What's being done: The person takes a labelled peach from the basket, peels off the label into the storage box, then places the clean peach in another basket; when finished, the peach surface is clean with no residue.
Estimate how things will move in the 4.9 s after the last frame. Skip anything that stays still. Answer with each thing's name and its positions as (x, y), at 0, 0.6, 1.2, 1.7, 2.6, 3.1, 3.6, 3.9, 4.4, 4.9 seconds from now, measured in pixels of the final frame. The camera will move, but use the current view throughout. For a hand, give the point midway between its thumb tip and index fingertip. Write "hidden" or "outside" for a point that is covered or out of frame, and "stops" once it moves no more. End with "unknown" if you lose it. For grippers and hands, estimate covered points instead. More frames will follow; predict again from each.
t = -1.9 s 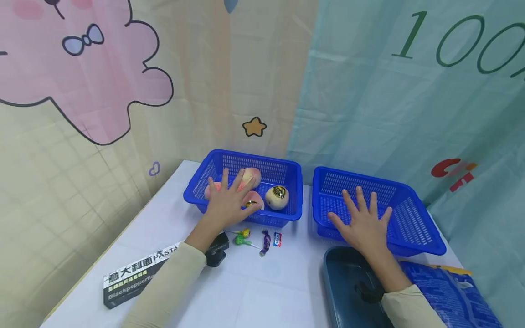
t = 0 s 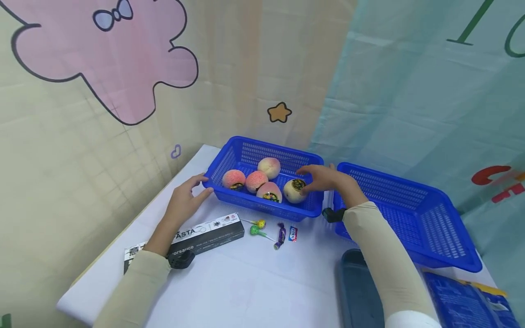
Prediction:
pale yellow peach: (295, 190) (294, 192) (295, 192) (303, 178) (305, 270) stops
black and gold label: (299, 185) (298, 182) (298, 184) (308, 174) (310, 267) (313, 259) (311, 264) (311, 266) (311, 268) (360, 284)
left hand: (208, 185) (208, 187) (209, 189) (208, 189) (207, 186) (293, 253) (301, 263) (303, 265) stops
right hand: (298, 182) (295, 188) (294, 188) (302, 181) (303, 269) (309, 258) (317, 260) (317, 262) (318, 266) (362, 277)

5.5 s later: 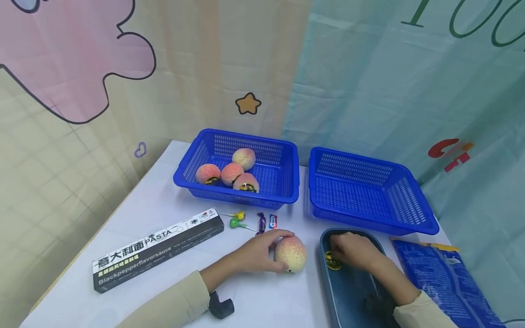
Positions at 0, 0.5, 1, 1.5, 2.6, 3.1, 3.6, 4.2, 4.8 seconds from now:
pale yellow peach: (290, 254) (289, 256) (341, 189) (338, 200) (327, 191) stops
pink and yellow peach: (246, 184) (246, 184) (246, 184) (246, 184) (246, 184) (246, 184) (247, 185) (249, 186) (281, 190)
black and gold label: (248, 188) (248, 188) (248, 188) (248, 188) (248, 188) (248, 188) (249, 189) (246, 190) (278, 195)
left hand: (290, 253) (293, 254) (342, 191) (342, 194) (191, 182) (184, 185) stops
right hand: (334, 255) (333, 254) (365, 252) (380, 269) (324, 190) (253, 177) (246, 187) (248, 188) (279, 193)

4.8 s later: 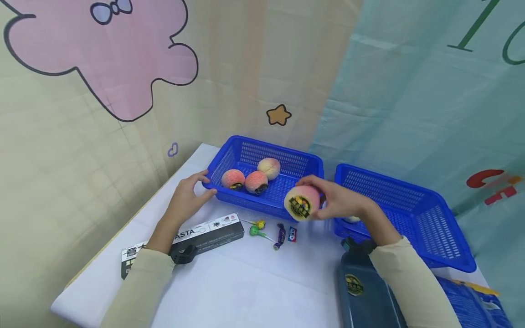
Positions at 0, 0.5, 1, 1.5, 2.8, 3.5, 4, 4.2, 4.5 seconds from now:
pink and yellow peach: (302, 202) (300, 264) (299, 261) stops
black and gold label: (299, 207) (297, 269) (298, 262) (302, 261) (303, 259) (303, 259) (309, 268) (369, 279) (377, 288)
left hand: (210, 188) (209, 186) (209, 186) (212, 186) (298, 258) stops
right hand: (300, 205) (298, 263) (298, 256) (304, 251) (311, 259) (310, 260) (322, 268) (372, 279) (383, 286)

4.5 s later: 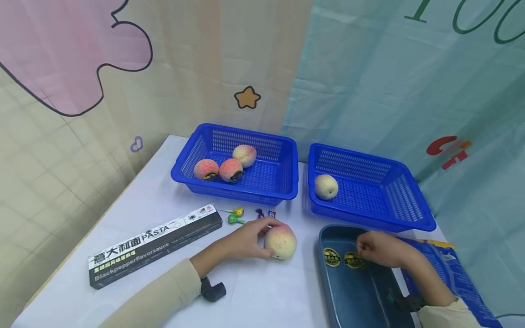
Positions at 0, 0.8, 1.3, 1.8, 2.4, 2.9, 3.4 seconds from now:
pink and yellow peach: (281, 242) (281, 242) (303, 223) (356, 186) (349, 202) (354, 202) (354, 202)
left hand: (278, 242) (279, 242) (301, 224) (361, 189) (360, 196) (202, 173) (181, 179)
right hand: (360, 258) (374, 230) (428, 221) (429, 221) (430, 221) (399, 180) (263, 157)

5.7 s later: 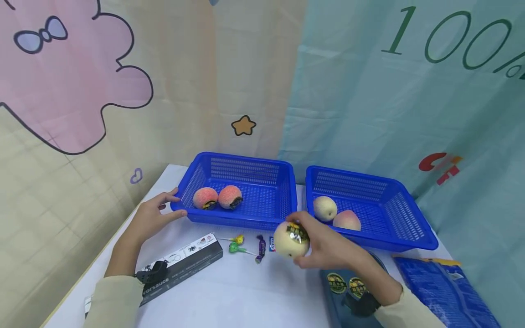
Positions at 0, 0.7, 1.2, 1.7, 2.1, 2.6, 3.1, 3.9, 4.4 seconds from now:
cream peach with pink blush: (290, 240) (297, 281) (297, 280) (288, 289) (292, 286) (292, 281) stops
black and gold label: (297, 233) (300, 273) (300, 272) (283, 296) (293, 288) (295, 279) (298, 279) (327, 261) (347, 315)
left hand: (180, 207) (180, 204) (182, 200) (284, 280) (298, 283) (293, 282) stops
right hand: (288, 240) (294, 282) (295, 282) (305, 273) (304, 278) (304, 278) (301, 273) (336, 261) (350, 308)

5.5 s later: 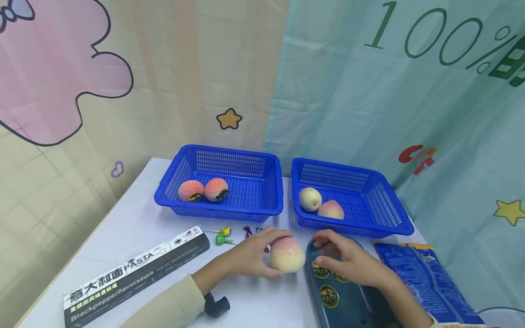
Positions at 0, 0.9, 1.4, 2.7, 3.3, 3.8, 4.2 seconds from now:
cream peach with pink blush: (287, 254) (354, 195) (355, 211) (358, 217) stops
left hand: (287, 257) (250, 201) (211, 194) (163, 198) (163, 200) stops
right hand: (312, 251) (354, 191) (352, 211) (359, 182) (253, 170) (210, 187) (215, 186)

